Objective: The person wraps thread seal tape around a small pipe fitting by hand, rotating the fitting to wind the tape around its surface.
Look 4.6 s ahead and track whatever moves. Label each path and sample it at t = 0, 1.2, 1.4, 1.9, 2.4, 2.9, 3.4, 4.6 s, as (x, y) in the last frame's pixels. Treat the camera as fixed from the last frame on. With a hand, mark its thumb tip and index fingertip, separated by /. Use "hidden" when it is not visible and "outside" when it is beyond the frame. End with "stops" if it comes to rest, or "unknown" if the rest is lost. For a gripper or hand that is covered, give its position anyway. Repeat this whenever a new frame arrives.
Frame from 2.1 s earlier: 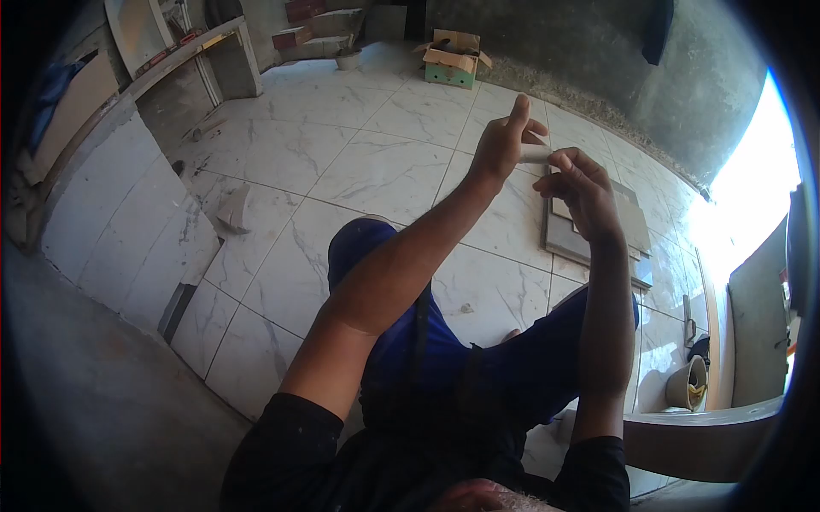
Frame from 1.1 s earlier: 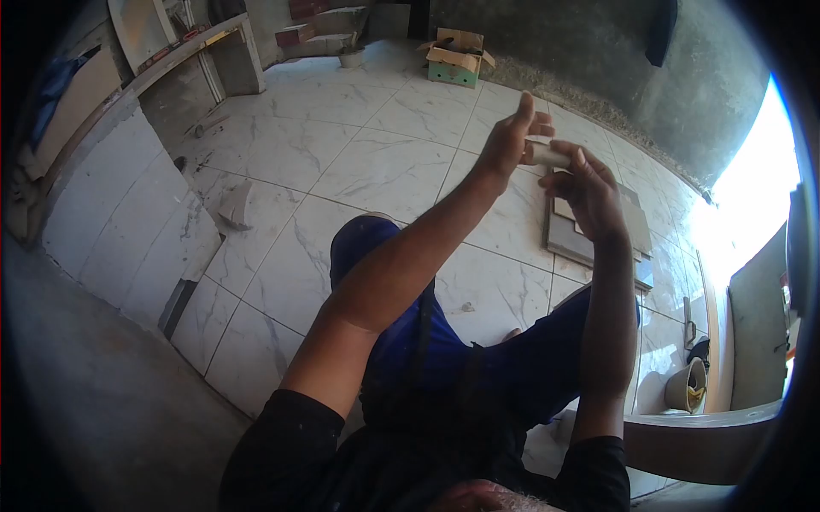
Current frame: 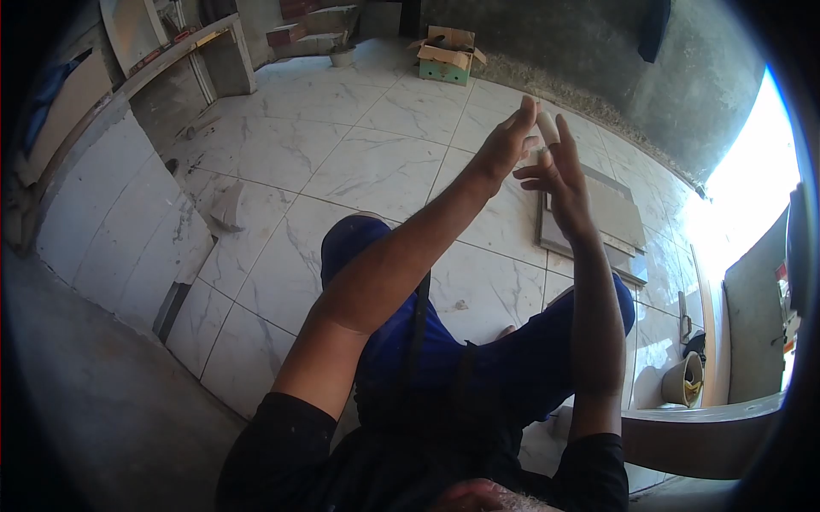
short off-white pipe fitting: (547, 128) (559, 124) (587, 120) (566, 122) (589, 127) (543, 144) (575, 124) (594, 118)
left hand: (524, 96)/(535, 110) (530, 99)/(549, 122) (527, 96)/(545, 116) (522, 94)/(545, 113) (517, 91)/(538, 99) (514, 91)/(535, 96) (514, 90)/(534, 94) (517, 90)/(541, 108)
right hand: (544, 151)/(558, 121) (542, 162)/(574, 112) (550, 155)/(592, 111) (553, 155)/(587, 115) (556, 150)/(597, 118) (539, 168)/(565, 124) (550, 156)/(591, 118) (564, 154)/(605, 114)

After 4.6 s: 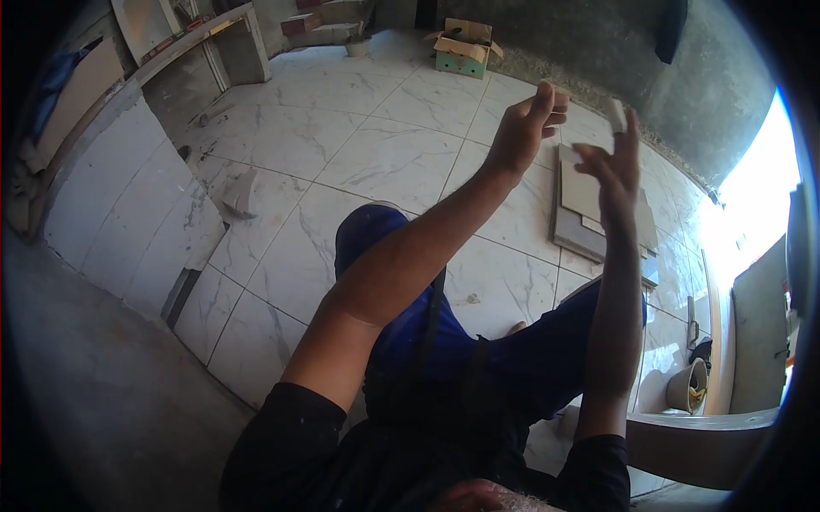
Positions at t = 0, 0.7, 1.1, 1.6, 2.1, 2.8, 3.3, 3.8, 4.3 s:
short off-white pipe fitting: (616, 116) (582, 117) (573, 125) (578, 129) (563, 107) (576, 124) stops
left hand: (542, 84)/(563, 104) (556, 93)/(568, 115) (567, 125)/(549, 97) (573, 125)/(565, 107) (554, 99)/(549, 101) (565, 111)/(554, 101) (566, 116)/(558, 97) (562, 116)/(559, 111) (561, 110)/(555, 106)
right hand: (586, 150)/(627, 113) (569, 157)/(610, 111) (576, 160)/(600, 110) (579, 155)/(603, 113) (603, 141)/(607, 122) (591, 141)/(590, 134) (588, 139)/(588, 131) (592, 139)/(598, 129) (594, 140)/(593, 135)

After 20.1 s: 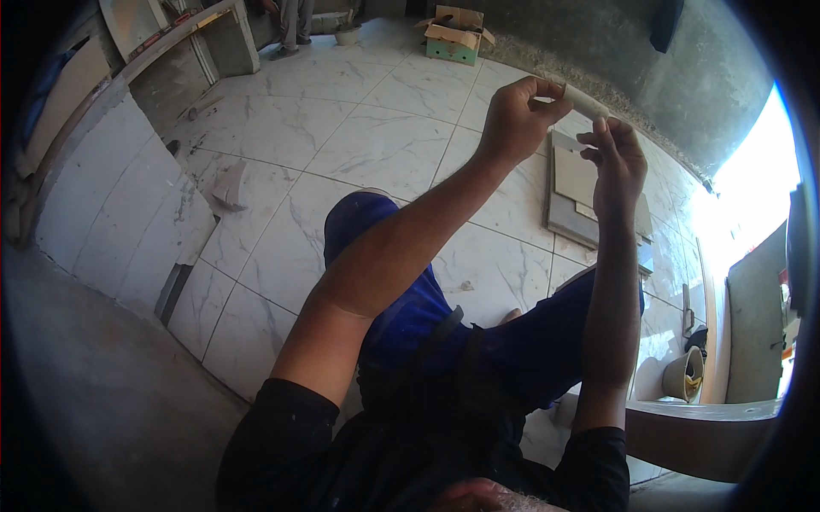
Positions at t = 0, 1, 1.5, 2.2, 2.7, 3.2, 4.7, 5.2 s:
short off-white pipe fitting: (586, 104) (584, 105) (580, 107) (569, 120) (558, 123) (561, 119) (577, 133) (562, 107)
left hand: (568, 106)/(558, 97) (568, 101)/(559, 98) (566, 100)/(557, 99) (565, 105)/(557, 97) (560, 101)/(544, 87) (556, 98)/(560, 102) (554, 125)/(570, 117) (548, 106)/(552, 94)
right hand: (600, 122)/(597, 122) (594, 124)/(595, 121) (591, 123)/(592, 122) (561, 134)/(576, 115) (550, 147)/(566, 109) (565, 139)/(572, 107) (593, 135)/(598, 116) (609, 124)/(608, 113)

